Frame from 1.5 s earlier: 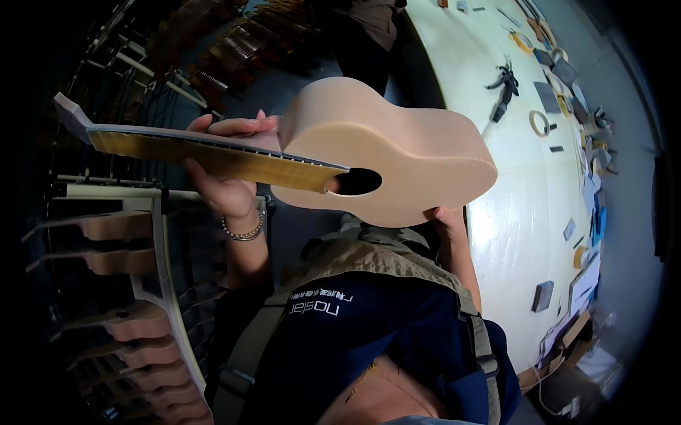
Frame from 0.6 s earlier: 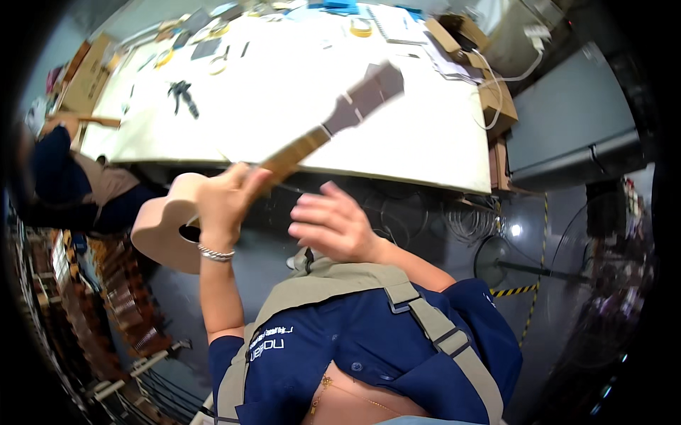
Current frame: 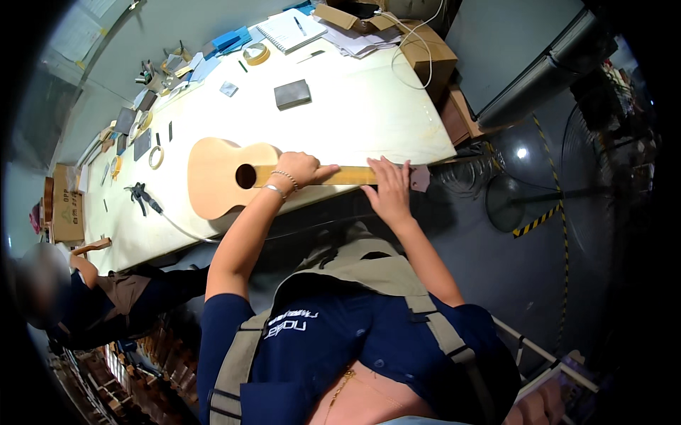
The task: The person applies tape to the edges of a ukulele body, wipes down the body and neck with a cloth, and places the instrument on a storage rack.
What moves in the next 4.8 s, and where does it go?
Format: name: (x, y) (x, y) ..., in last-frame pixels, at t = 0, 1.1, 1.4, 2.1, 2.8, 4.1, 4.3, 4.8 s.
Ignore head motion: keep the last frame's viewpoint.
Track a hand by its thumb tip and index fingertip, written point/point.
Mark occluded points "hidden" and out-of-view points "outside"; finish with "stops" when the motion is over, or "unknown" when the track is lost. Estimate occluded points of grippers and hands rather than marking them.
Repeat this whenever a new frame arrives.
unfinished wooden ukulele: (271, 175) (347, 116) (321, 116) (330, 124) (330, 124) hidden hidden hidden
left hand: (336, 169)/(309, 180) (289, 157)/(295, 128) (265, 146)/(268, 120) (326, 241)/(331, 230) (276, 147)/(271, 143) (298, 114)/(300, 103) (306, 110)/(305, 99) (304, 115)/(301, 110)
right hand: (365, 187)/(370, 161) (314, 245)/(320, 236) (362, 292)/(372, 280) (364, 285)/(369, 281) (350, 247)/(353, 244) (349, 252)/(357, 241) (348, 253)/(357, 242) (341, 254)/(349, 242)

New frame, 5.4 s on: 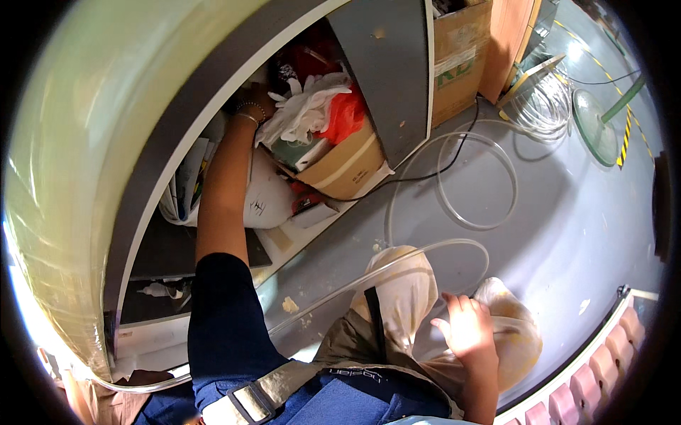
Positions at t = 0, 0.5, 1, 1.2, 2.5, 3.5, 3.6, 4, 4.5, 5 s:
left hand: (274, 101)/(267, 90) (274, 102)/(273, 96) (275, 96)/(271, 88) (278, 93)/(273, 82) (235, 94)/(228, 91) outside unknown
right hand: (434, 324)/(447, 297) (440, 321)/(454, 297) (436, 321)/(450, 298) (434, 321)/(449, 298) (431, 332)/(441, 306) (551, 347)/(543, 340) (568, 365)/(558, 360) (603, 328)/(597, 328) (596, 277)/(587, 275) (601, 188)/(590, 186)

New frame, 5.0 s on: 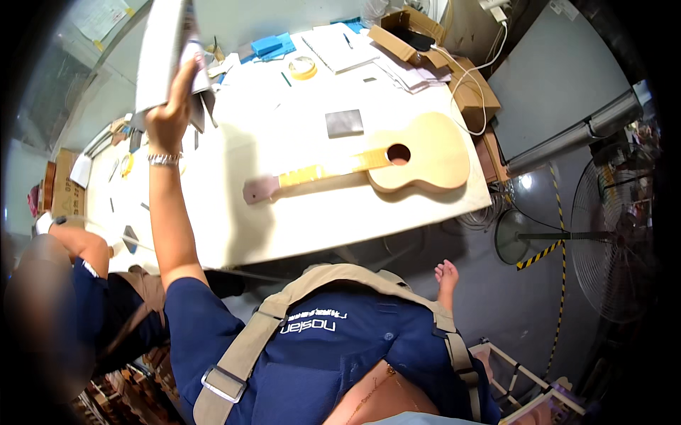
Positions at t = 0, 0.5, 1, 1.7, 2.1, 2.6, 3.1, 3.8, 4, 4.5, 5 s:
stack of newspapers: (172, 58) (273, 64) (260, 73) (259, 62) (289, 82) stops
single newspaper sheet: hidden hidden hidden (266, 36) (305, 65) (330, 132) (371, 159) (402, 157) (393, 165) stops
left hand: (185, 80)/(196, 60) (265, 97)/(274, 81) (239, 61)/(231, 53) (273, 71)/(287, 49) (265, 80)/(263, 59) (345, 175)/(349, 165) (378, 202)/(371, 157) (375, 174)/(370, 156) (343, 162)/(334, 153) (345, 164)/(337, 166) (347, 164)/(337, 168)
right hand: (446, 262)/(444, 260) (440, 256)/(438, 253) (466, 195)/(463, 190) (462, 195)/(461, 191) (464, 193)/(462, 188) (364, 143)/(360, 118) (367, 175)/(350, 178) (409, 161)/(414, 149) (397, 158)/(404, 149) (398, 169)/(394, 139) (393, 153)/(395, 146)

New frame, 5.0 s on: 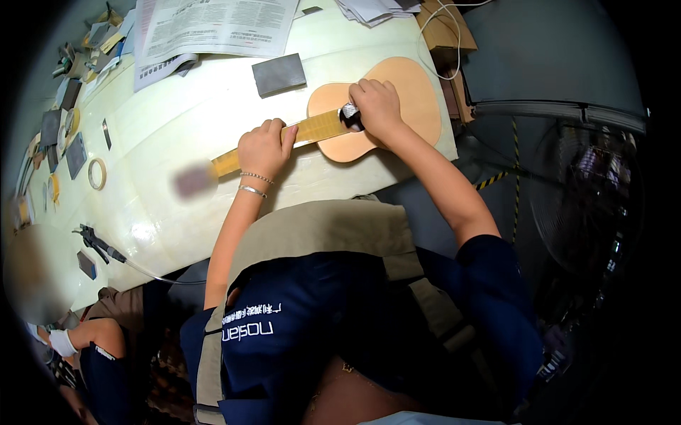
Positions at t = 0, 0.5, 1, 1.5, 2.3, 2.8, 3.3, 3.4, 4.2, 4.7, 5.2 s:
unfinished wooden ukulele: (325, 125) (323, 123) (322, 120) (294, 155) (331, 121) (314, 112) stops
gray sanding block: (50, 127) (50, 127) (50, 127) (50, 127) (50, 127) (50, 127) (50, 127) (49, 128) (55, 150) stops
left hand: (294, 127)/(281, 133) (292, 126)/(281, 130) (300, 142)/(281, 144) (255, 185)/(251, 171) (198, 121)/(199, 117) (120, 126)/(123, 122) (63, 133)/(57, 135) (55, 137)/(45, 140) (51, 124)/(50, 123) (55, 117)/(52, 126) (49, 120)/(51, 128)
right hand: (352, 108)/(355, 99) (366, 115)/(368, 107) (417, 106)/(421, 99) (433, 125)/(419, 107) (469, 106)/(455, 93) (361, 78)/(346, 72) (165, 119)/(153, 116) (170, 119)/(157, 116) stops

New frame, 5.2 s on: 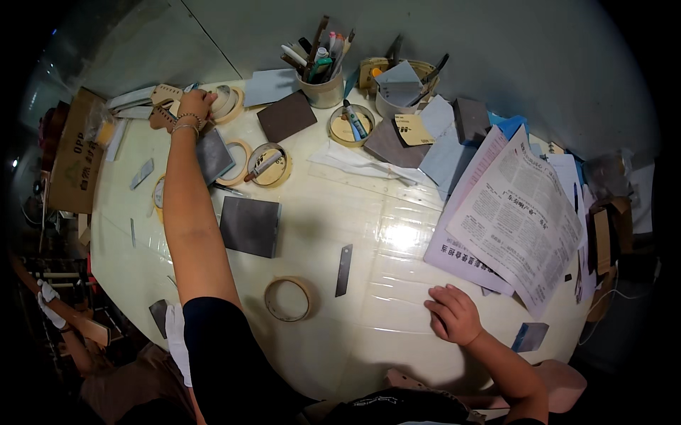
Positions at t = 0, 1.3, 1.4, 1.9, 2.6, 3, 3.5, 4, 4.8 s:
unfinished wooden ukulele: (492, 404) (492, 404) (492, 404) (492, 404) (492, 404) (492, 404) (492, 404) (492, 404) (521, 388)
thin roll of white tape: (211, 98) (508, 390) (512, 405) outside outside (508, 415) outside (495, 424) (519, 423)
left hand: (215, 93)/(210, 104) (493, 389)/(511, 384) (493, 407)/(510, 404) outside outside outside (323, 406)/(324, 404) (317, 407)/(306, 406) (489, 414)/(491, 413)
right hand: (436, 312)/(430, 303) (473, 382)/(455, 371) (496, 405)/(470, 398) outside outside/(526, 424) (487, 423)/(503, 412) outside/(475, 418) outside/(494, 410) outside/(525, 405)

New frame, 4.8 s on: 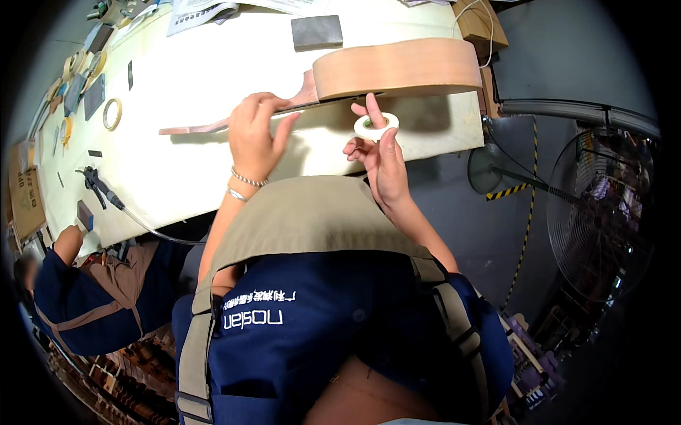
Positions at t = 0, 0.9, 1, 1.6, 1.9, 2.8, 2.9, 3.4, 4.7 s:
unfinished wooden ukulele: (335, 78) (332, 85) (332, 85) (332, 85) (332, 85) (332, 85) (332, 85) (332, 85) outside
thin roll of white tape: (376, 125) (506, 121) (502, 112) (498, 106) (498, 109) (493, 107) (493, 108) (489, 109) (555, 38)
left hand: (294, 116)/(287, 109) (213, 145)/(215, 145) (208, 141)/(211, 141) (210, 139)/(213, 140) (206, 140)/(203, 143) (239, 147)/(255, 119) (260, 140)/(275, 114) (297, 122)/(312, 107) unknown
right hand: (397, 125)/(369, 100) (489, 112)/(513, 103) (486, 103)/(510, 95) (479, 99)/(503, 93) (477, 100)/(503, 94) (470, 97)/(501, 93) (469, 96)/(501, 93) (464, 96)/(499, 94) (482, 20)/(557, 11)

